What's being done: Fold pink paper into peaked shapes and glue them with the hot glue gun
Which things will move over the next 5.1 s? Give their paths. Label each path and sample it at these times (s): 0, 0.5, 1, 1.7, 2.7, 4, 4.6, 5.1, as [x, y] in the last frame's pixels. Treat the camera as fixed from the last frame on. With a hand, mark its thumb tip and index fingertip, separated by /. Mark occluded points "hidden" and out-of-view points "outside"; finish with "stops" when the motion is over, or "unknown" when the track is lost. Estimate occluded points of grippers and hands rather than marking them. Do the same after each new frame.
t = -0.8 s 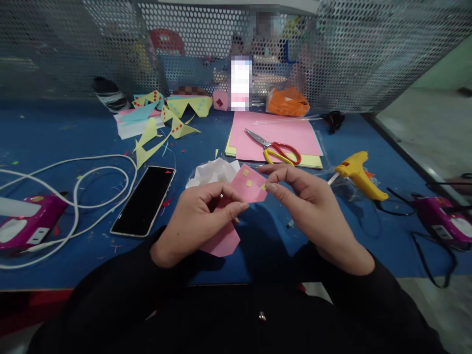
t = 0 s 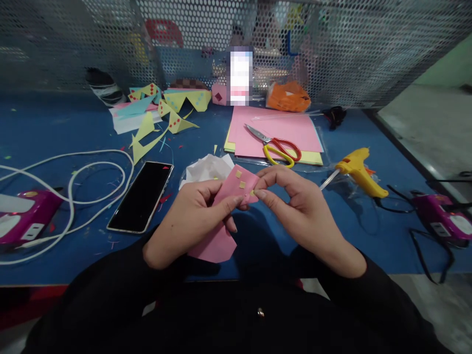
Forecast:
small yellow paper square: [253, 193] [245, 198] [245, 199] hidden hidden hidden [257, 209] hidden
left hand: [248, 196]/[246, 205] [246, 198]/[246, 208] [248, 200]/[243, 210] [246, 202]/[239, 213] [240, 192]/[240, 207] [244, 195]/[242, 212] [247, 202]/[242, 221] [227, 177]/[236, 192]
right hand: [258, 190]/[257, 194] [256, 195]/[251, 197] [255, 197]/[251, 199] [245, 197]/[246, 178] [244, 192]/[245, 177] [248, 190]/[250, 173] [259, 178]/[254, 173] [254, 190]/[253, 177]

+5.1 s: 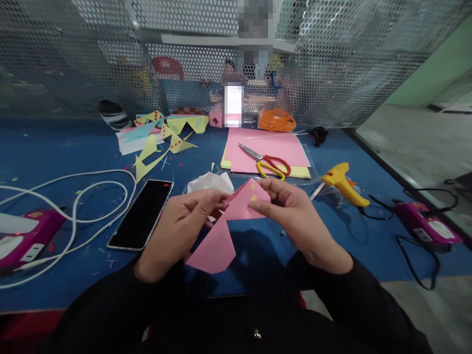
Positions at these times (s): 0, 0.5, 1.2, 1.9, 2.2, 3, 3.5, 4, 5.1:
yellow hot glue gun: [342, 183] [342, 183] [347, 170] [350, 172] [405, 160] [273, 181] [278, 178] [276, 180] [275, 217]
small yellow paper square: hidden hidden [263, 174] [264, 199] [264, 205] [271, 234] [275, 233] [274, 236] hidden
left hand: [224, 193]/[232, 206] [176, 236]/[166, 216] [216, 158]/[210, 163] [217, 171]/[219, 178] [223, 177]/[225, 182] [230, 184]/[233, 181] [214, 174]/[212, 186] [227, 182]/[224, 174] [228, 180]/[233, 187]
right hand: [247, 203]/[247, 192] [273, 185]/[273, 169] [334, 169]/[326, 178] [343, 180]/[350, 184] [350, 173]/[342, 170] [251, 193]/[256, 191] [255, 190]/[262, 184] [253, 193]/[259, 191] [246, 214]/[265, 218]

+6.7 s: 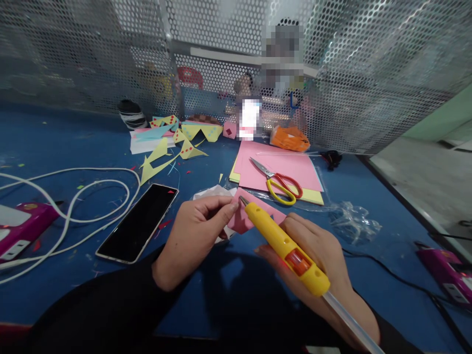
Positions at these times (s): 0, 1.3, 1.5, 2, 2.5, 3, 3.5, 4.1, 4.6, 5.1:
yellow hot glue gun: [287, 248] [287, 248] [289, 248] [291, 250] [381, 200] [361, 208] [366, 218] stops
small yellow paper square: hidden hidden hidden hidden [282, 225] [251, 195] [230, 173] [215, 174] [221, 177] [221, 180]
left hand: [245, 203]/[249, 208] [244, 203]/[246, 207] [241, 203]/[243, 206] [242, 201]/[243, 204] [229, 189]/[224, 187] [192, 175]/[189, 174] [166, 167]/[169, 166] [153, 167]/[161, 164] [154, 169]/[165, 166] [159, 170]/[168, 168]
right hand: [256, 242]/[279, 248] [256, 245]/[279, 251] [256, 244]/[280, 251] [258, 248]/[280, 255] [348, 204]/[368, 210] [356, 215]/[363, 224] [303, 228]/[296, 213] [205, 216]/[209, 221] [204, 217]/[208, 223] [207, 214]/[206, 220]

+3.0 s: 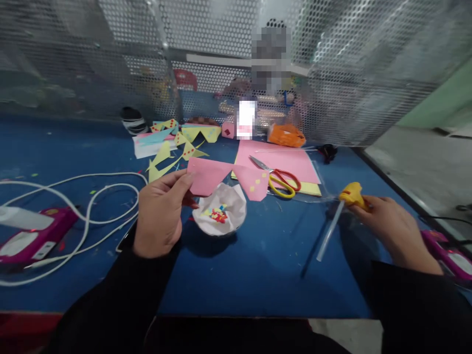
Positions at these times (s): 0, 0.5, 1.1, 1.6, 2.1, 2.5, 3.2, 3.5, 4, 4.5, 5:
yellow hot glue gun: [353, 196] [359, 204] stops
small yellow paper square: [252, 188] [233, 170] [220, 171] [226, 173] [226, 176] [226, 175] hidden hidden hidden hidden hidden
small yellow paper square: hidden hidden hidden hidden [208, 214] [205, 208] [228, 232] [251, 201] [252, 207] [248, 209] [244, 213]
left hand: [200, 173]/[196, 173] [176, 168]/[178, 167] [165, 168]/[172, 165] [167, 170]/[175, 167] [170, 171]/[178, 168] [171, 170]/[179, 168] [201, 176]/[203, 175] [238, 199]/[241, 197] [243, 209]/[239, 197] [242, 215]/[246, 213] [244, 216]/[246, 218]
right hand: [349, 203]/[356, 210] [299, 214]/[292, 202] [211, 211]/[214, 216] [210, 212]/[213, 218] [213, 210]/[212, 215] [212, 207]/[210, 212] [235, 229]/[227, 237] [257, 200]/[251, 207] [256, 205]/[253, 213] [254, 207]/[250, 214] [252, 212]/[244, 217]

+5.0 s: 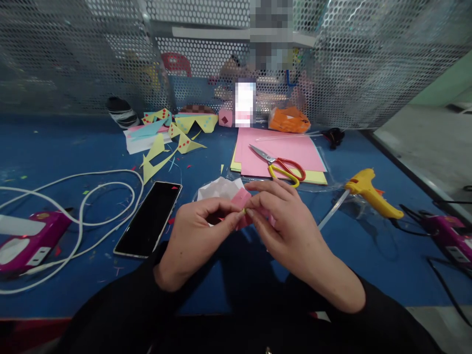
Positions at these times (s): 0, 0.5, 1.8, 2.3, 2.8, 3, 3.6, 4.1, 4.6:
left hand: [246, 213]/[248, 215] [248, 211]/[247, 211] [247, 208]/[251, 205] [245, 209]/[250, 212] [246, 211]/[252, 211] [244, 209]/[249, 207] [243, 204]/[239, 218] stops
right hand: [255, 208]/[246, 215] [250, 208]/[247, 212] [252, 207]/[249, 212] [249, 205]/[249, 211] [249, 207]/[251, 212] [253, 201]/[253, 197] [251, 210]/[246, 203] stops

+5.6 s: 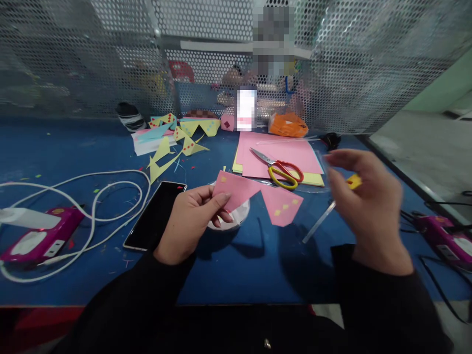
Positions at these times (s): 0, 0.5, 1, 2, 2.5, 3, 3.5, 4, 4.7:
yellow hot glue gun: [355, 182] [358, 187] [405, 169] [270, 224] stops
small yellow paper square: [277, 212] [272, 197] stops
small yellow paper square: [223, 179] [214, 172] [215, 173] [218, 176] stops
left hand: [234, 193]/[232, 203] [228, 185]/[225, 193] [228, 186]/[228, 193] [233, 191]/[234, 192] stops
right hand: [328, 172]/[327, 159] [357, 199]/[361, 201] [382, 181]/[372, 175] [256, 229]/[257, 224] [256, 231]/[259, 228] [256, 231]/[261, 228] stops

